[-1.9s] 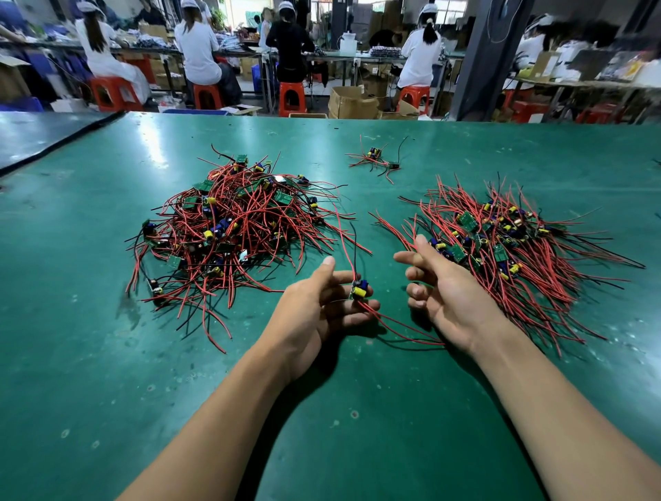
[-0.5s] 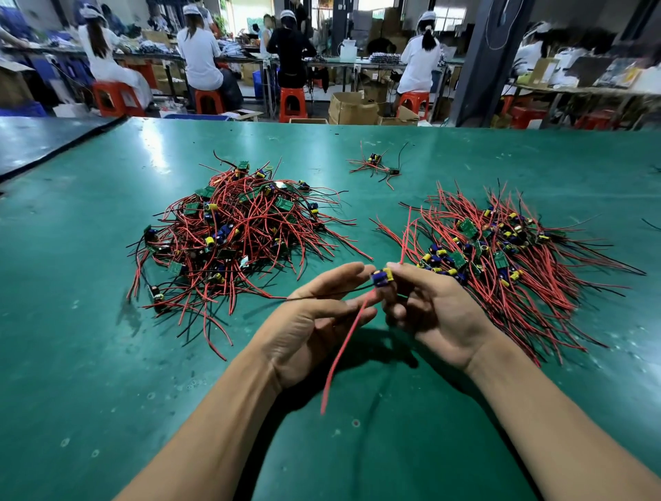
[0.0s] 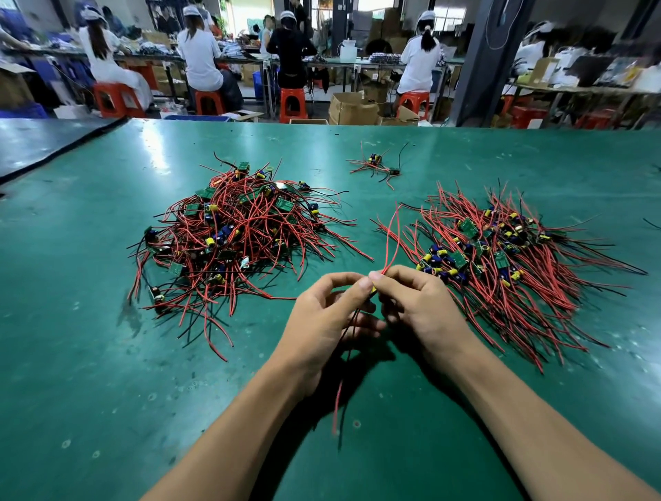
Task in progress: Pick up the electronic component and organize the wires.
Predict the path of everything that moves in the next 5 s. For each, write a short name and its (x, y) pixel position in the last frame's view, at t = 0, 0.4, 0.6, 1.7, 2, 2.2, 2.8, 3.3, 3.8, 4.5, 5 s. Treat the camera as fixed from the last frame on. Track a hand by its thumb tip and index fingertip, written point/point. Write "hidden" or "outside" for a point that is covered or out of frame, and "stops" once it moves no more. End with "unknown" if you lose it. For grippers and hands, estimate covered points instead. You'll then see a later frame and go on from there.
small circuit board with red and black wires: (372, 290) (373, 305) (375, 304) (366, 313) (363, 319) (362, 321) (361, 322) (361, 323) (364, 319) (366, 332) (364, 316)
left hand: (373, 285)/(369, 284) (375, 297)/(369, 302) (374, 300)/(378, 296) (375, 302)/(383, 309) (378, 306)/(386, 314) (379, 305)/(387, 314) (376, 306)/(383, 314) (375, 307)/(383, 314) (367, 297)/(379, 303) (375, 311)/(383, 318) (345, 264)/(371, 291)
right hand: (368, 273)/(372, 291) (361, 281)/(355, 282) (372, 279)/(369, 276) (383, 265)/(383, 276) (405, 252)/(405, 267) (413, 246)/(415, 264) (430, 239)/(422, 256) (429, 241)/(426, 259) (365, 287)/(356, 292) (411, 253)/(410, 262) (416, 240)/(402, 256)

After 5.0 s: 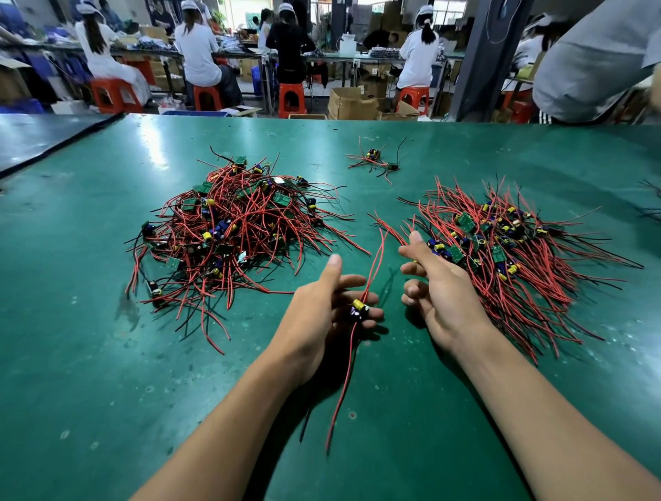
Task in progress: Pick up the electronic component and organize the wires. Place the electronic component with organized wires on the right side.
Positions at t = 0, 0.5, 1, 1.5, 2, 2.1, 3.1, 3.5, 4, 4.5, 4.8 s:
small circuit board with red and black wires: (359, 309) (356, 302) (380, 273) (417, 261) stops
small circuit board with red and black wires: hidden hidden hidden hidden hidden hidden hidden hidden (364, 294) (369, 298) (372, 316)
left hand: (341, 257)/(367, 284) (303, 244)/(348, 263) (309, 245)/(343, 245) (351, 273)/(361, 274) (288, 275)/(285, 257) (289, 272)/(292, 265) (361, 293)/(358, 298) (392, 328)/(405, 323) (359, 275)/(371, 300) (374, 300)/(366, 292) (374, 296)/(374, 301)
right hand: (412, 234)/(398, 250) (378, 252)/(381, 263) (376, 281)/(376, 269) (360, 290)/(361, 280) (369, 288)/(368, 285) (370, 289)/(369, 287) (369, 296)/(368, 275) (358, 291)/(355, 288) (363, 268)/(357, 283) (370, 265)/(363, 268) (361, 280)/(359, 277)

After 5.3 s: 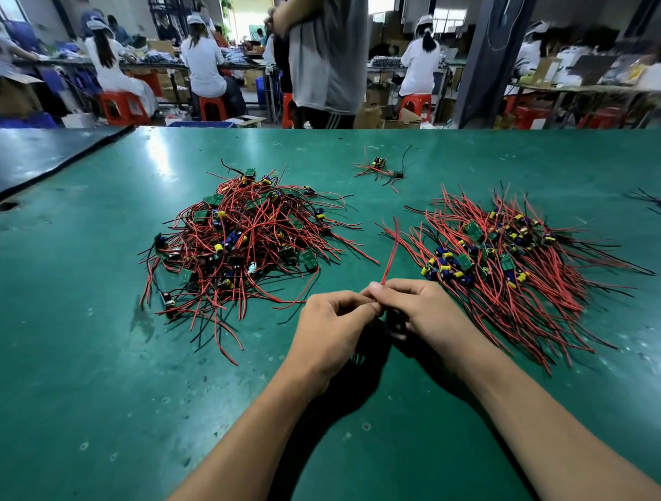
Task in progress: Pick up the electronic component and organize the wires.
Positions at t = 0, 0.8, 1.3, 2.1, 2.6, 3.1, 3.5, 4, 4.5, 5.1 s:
small circuit board with red and black wires: (364, 329) (359, 334) (356, 335) (359, 336) (359, 338) (356, 337) (359, 313) (347, 279) (366, 264) (380, 301)
left hand: (377, 307)/(384, 317) (379, 311)/(384, 319) (373, 312)/(379, 319) (378, 317)/(383, 324) (379, 319)/(383, 327) (372, 312)/(378, 319) (336, 269)/(365, 288) (346, 273)/(344, 259) (362, 289)/(358, 270) (380, 298)/(382, 299)
right hand: (370, 284)/(362, 299) (414, 257)/(393, 266) (399, 260)/(379, 274) (409, 255)/(419, 265) (424, 251)/(419, 259) (432, 243)/(410, 256) (409, 252)/(389, 268) (345, 315)/(358, 316) (380, 272)/(371, 286) (375, 289)/(377, 297)

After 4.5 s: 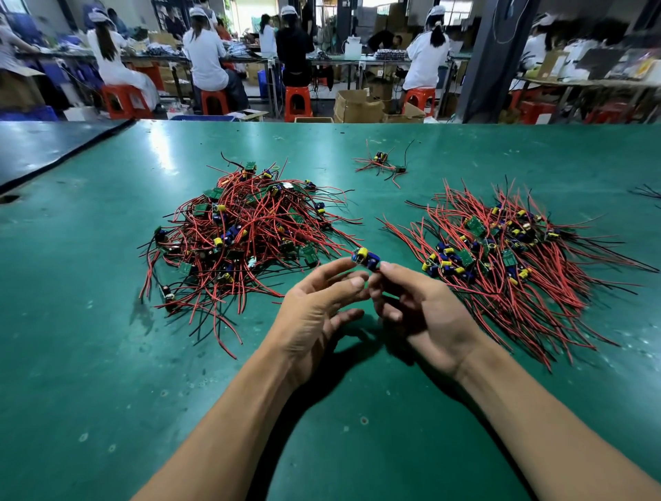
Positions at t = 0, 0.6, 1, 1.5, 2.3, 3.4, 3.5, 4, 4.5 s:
small circuit board with red and black wires: (366, 258) (380, 296) (377, 307) (365, 319) (370, 332) (364, 330) (366, 333) (368, 342) (367, 346)
left hand: (362, 284)/(358, 264) (380, 293)/(382, 294) (378, 312)/(391, 299) (373, 299)/(388, 299) (388, 316)/(391, 325) (378, 310)/(383, 318) (382, 315)/(385, 323) (389, 324)/(392, 334) (387, 327)/(389, 336)
right hand: (380, 266)/(371, 281) (375, 284)/(377, 291) (370, 287)/(360, 289) (366, 286)/(358, 291) (410, 254)/(413, 270) (371, 274)/(363, 289) (377, 273)/(371, 286) (406, 253)/(420, 270) (421, 242)/(414, 268)

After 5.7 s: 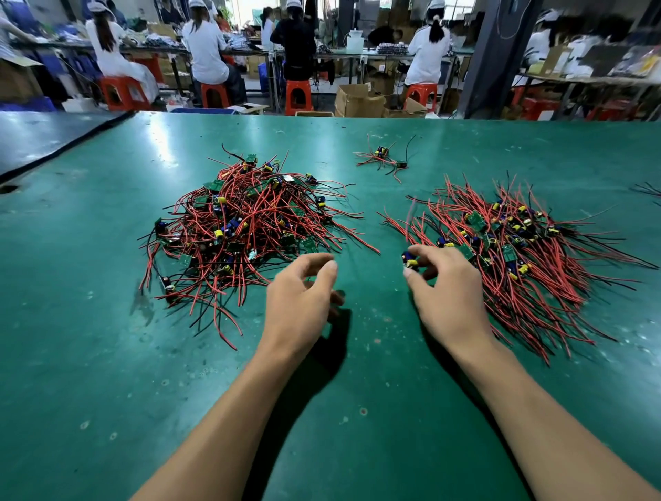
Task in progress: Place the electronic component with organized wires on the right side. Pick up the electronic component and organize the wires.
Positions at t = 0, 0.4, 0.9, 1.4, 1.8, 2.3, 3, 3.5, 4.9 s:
small circuit board with red and black wires: (411, 260) (444, 248) stops
small circuit board with red and black wires: (309, 246) (309, 246) (354, 264) (401, 283) (404, 302) (378, 301) hidden hidden hidden
left hand: (328, 264)/(333, 259) (313, 284)/(312, 267) (388, 303)/(381, 295) (355, 272)/(365, 291) (383, 280)/(389, 293) (374, 301)/(384, 291) (373, 287)/(380, 299) (374, 293)/(378, 307) (371, 292)/(376, 305)
right hand: (411, 271)/(413, 248) (378, 293)/(381, 275) (376, 300)/(376, 263) (398, 251)/(393, 253) (393, 247)/(384, 258) (386, 254)/(385, 261) (369, 281)/(360, 280) (391, 258)/(379, 262) (370, 276)/(363, 281)

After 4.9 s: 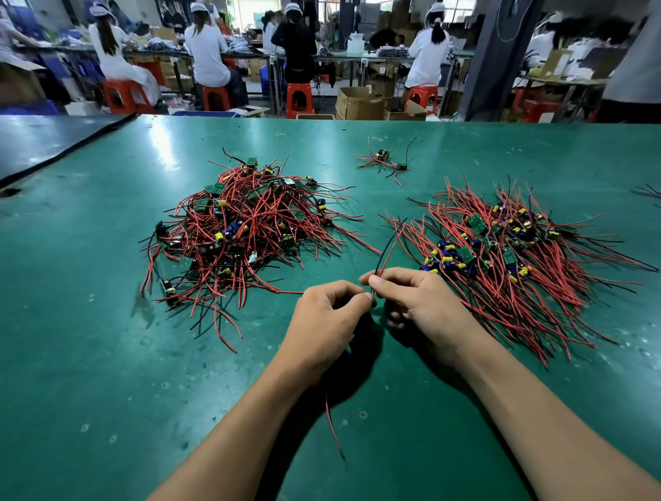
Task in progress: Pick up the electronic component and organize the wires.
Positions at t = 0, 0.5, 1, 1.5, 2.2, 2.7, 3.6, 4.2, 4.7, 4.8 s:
small circuit board with red and black wires: hidden hidden (362, 330) (358, 330) (350, 281) (351, 263) (379, 298) (376, 316) stops
left hand: (369, 294)/(375, 307) (374, 307)/(376, 320) (375, 310)/(379, 323) (375, 308)/(380, 319) (342, 272)/(350, 265) (351, 266)/(353, 257) (375, 290)/(379, 293) (380, 299)/(390, 298) (374, 300)/(372, 304) (376, 302)/(376, 306)
right hand: (369, 278)/(361, 283) (399, 261)/(396, 256) (417, 247)/(417, 252) (430, 237)/(420, 250) (366, 295)/(367, 291) (368, 262)/(366, 287) (369, 276)/(373, 284) (370, 273)/(350, 283) (365, 282)/(361, 289) (363, 283)/(356, 290)

